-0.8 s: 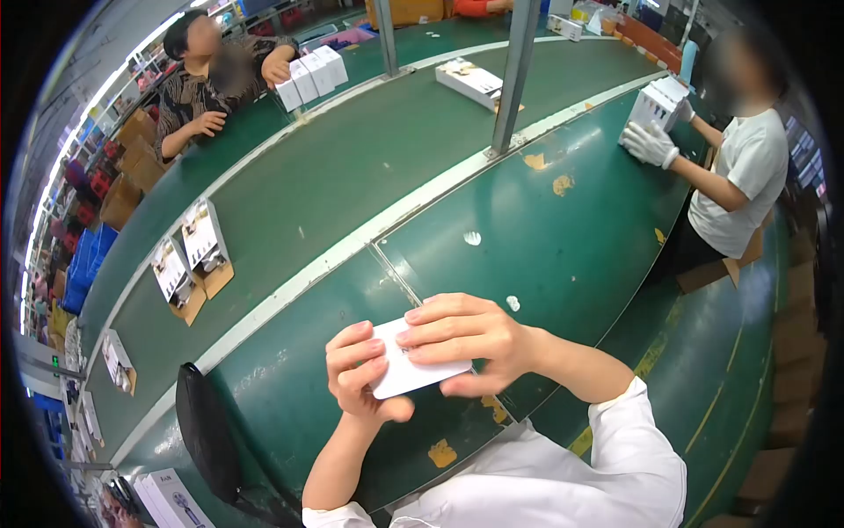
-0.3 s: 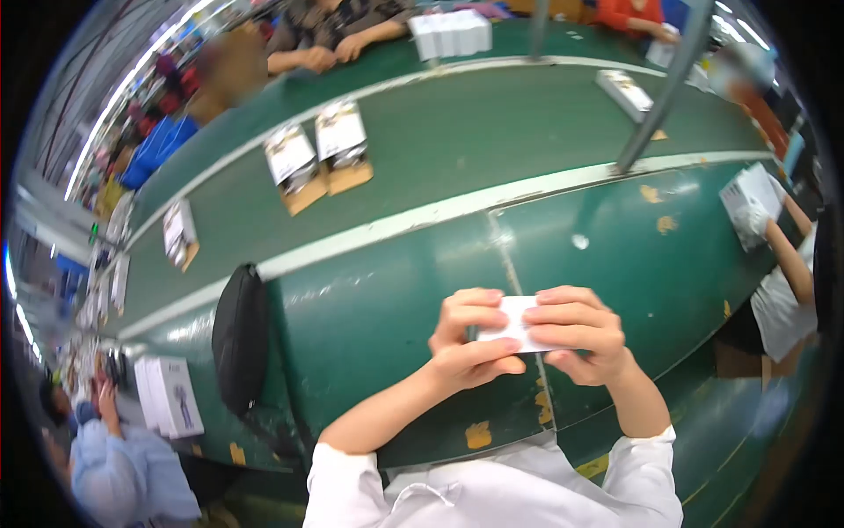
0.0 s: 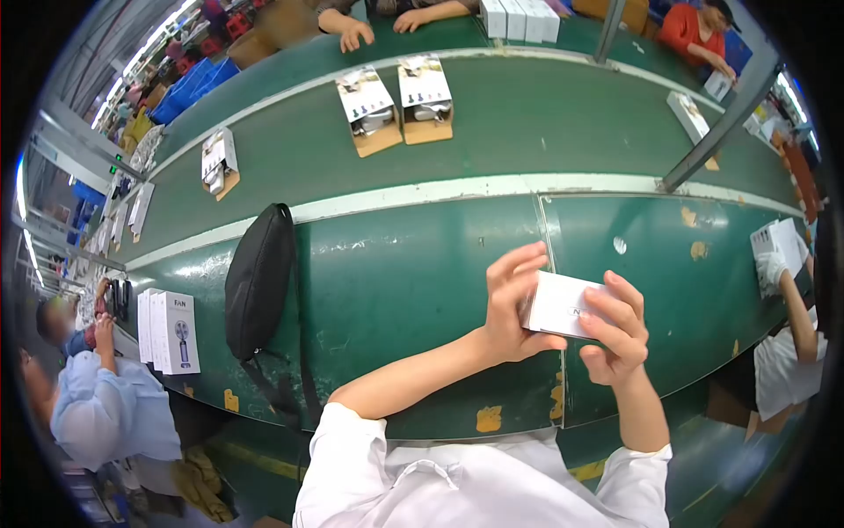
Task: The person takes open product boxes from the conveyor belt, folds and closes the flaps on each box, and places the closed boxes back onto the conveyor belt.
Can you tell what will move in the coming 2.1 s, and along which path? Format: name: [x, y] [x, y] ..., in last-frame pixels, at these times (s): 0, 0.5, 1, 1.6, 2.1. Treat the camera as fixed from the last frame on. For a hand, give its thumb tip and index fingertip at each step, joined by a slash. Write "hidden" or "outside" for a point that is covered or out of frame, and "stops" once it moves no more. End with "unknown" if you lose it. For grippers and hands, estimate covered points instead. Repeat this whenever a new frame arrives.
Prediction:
white product box: [564, 305] [617, 265] [711, 248] [719, 242] [719, 242]
white product box with open brown flap: [219, 162] [219, 162] [219, 162] [259, 134] [289, 124]
left hand: [569, 342]/[547, 276] [488, 311]/[484, 273] [439, 293]/[440, 286] [270, 143]/[252, 148] [295, 134]/[271, 137]
right hand: [573, 355]/[583, 309] [605, 293]/[645, 262] [709, 270]/[734, 240] [467, 260]/[473, 217] [500, 248]/[508, 219]

